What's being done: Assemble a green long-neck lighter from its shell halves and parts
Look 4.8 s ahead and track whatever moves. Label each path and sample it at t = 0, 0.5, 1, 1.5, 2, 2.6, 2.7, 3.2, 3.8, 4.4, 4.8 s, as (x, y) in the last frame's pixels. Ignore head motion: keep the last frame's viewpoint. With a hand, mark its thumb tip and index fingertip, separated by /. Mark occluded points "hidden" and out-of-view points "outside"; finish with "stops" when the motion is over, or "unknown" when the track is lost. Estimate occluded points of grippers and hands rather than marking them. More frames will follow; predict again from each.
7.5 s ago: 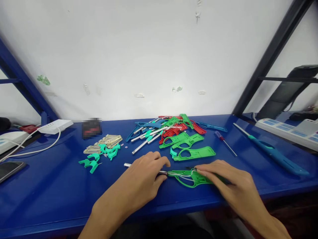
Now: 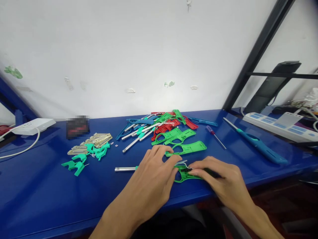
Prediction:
left hand: (174, 168)/(182, 163) (189, 173)/(194, 168) (185, 168)/(191, 171) (183, 170)/(189, 174) (185, 169)/(191, 171) (182, 169)/(189, 172) (183, 169)/(189, 171) (180, 171)/(190, 173) (184, 169)/(193, 169) (187, 167)/(194, 173) (184, 166)/(191, 174)
right hand: (192, 170)/(191, 169) (193, 170)/(193, 169) (192, 170)/(191, 169) (192, 172)/(192, 171) (187, 173)/(185, 173) (192, 170)/(185, 168) (192, 169)/(186, 167) (196, 168)/(188, 167) (192, 172)/(190, 175) (196, 170)/(188, 170) (197, 170)/(188, 170)

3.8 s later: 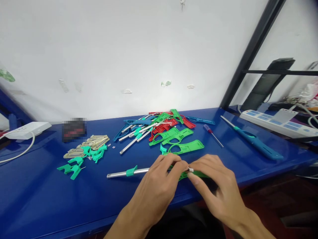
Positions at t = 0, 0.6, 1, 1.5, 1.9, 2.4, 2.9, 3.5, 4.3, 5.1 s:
left hand: (181, 169)/(190, 169) (184, 167)/(191, 173) (181, 166)/(188, 174) (184, 168)/(191, 169) (184, 167)/(189, 170) (182, 168)/(193, 172) (182, 168)/(192, 172) (181, 169)/(194, 171) (167, 163)/(176, 166) (166, 166)/(175, 163)
right hand: (189, 172)/(187, 175) (193, 169)/(185, 170) (194, 169)/(186, 170) (193, 169)/(187, 175) (193, 168)/(186, 170) (195, 170)/(185, 167) (194, 169)/(186, 168) (195, 169)/(186, 168) (189, 168)/(183, 172) (187, 166)/(184, 169)

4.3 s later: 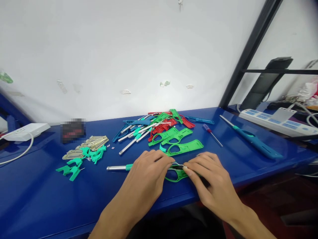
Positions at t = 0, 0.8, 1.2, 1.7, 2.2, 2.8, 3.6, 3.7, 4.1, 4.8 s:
green lighter shell half: (182, 173) (182, 172) (181, 170) (183, 169) (183, 168) stops
metal lighter neck tube with teal collar and wires: (124, 168) (125, 170) (125, 171) (125, 172) (126, 172) (127, 173) (126, 176) (126, 176) (126, 177) (124, 186)
black fuel tank with white valve: hidden (205, 176) (204, 174) (204, 171) stops
left hand: (166, 163)/(175, 166) (166, 166)/(174, 163) (161, 167)/(172, 167) (162, 166)/(172, 167) (173, 167)/(177, 169) (176, 169)/(179, 171) (175, 168)/(180, 172) (175, 168)/(179, 172) (175, 169)/(180, 171) (176, 169)/(180, 168)
right hand: (188, 169)/(182, 172) (186, 166)/(184, 169) (186, 166)/(183, 169) (186, 164)/(186, 168) (187, 164)/(187, 167) (187, 165)/(186, 169) (187, 166)/(184, 168) (187, 166)/(184, 168) (186, 167)/(184, 167) (187, 168)/(185, 170)

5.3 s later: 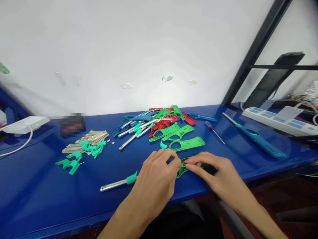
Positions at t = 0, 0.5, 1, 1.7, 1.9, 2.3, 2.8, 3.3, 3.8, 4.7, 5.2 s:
metal lighter neck tube with teal collar and wires: (123, 182) (123, 185) (123, 182) (125, 176) (125, 175) (126, 173) (125, 173) (125, 173) (125, 173) stops
left hand: (173, 165)/(180, 170) (180, 175)/(181, 171) (177, 168)/(182, 173) (172, 161)/(181, 167) (169, 163)/(179, 167) (173, 169)/(179, 172) (177, 169)/(182, 167) (174, 167)/(179, 170) (171, 168)/(178, 171) (168, 168)/(178, 172) (168, 167)/(177, 173)
right hand: (187, 165)/(185, 165) (188, 165)/(185, 167) (188, 166)/(186, 168) (188, 165)/(188, 171) (188, 165)/(188, 172) (188, 166)/(189, 172) (188, 165)/(187, 170) (190, 168)/(185, 171) (193, 173)/(182, 168) (193, 173)/(183, 170) (193, 173)/(182, 167)

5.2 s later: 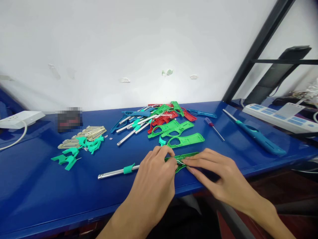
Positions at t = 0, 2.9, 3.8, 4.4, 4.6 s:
green lighter shell half: (187, 161) (174, 168) (180, 169) stops
metal lighter neck tube with teal collar and wires: (121, 171) (121, 159) (124, 161) (127, 163) (127, 162)
left hand: (167, 164)/(176, 169) (162, 163)/(164, 166) (158, 161)/(163, 169) (164, 163)/(168, 169) (163, 161)/(168, 167)
right hand: (192, 169)/(181, 163) (176, 164)/(167, 166) (189, 176)/(176, 165) (190, 172)/(179, 166) (191, 173)/(179, 166)

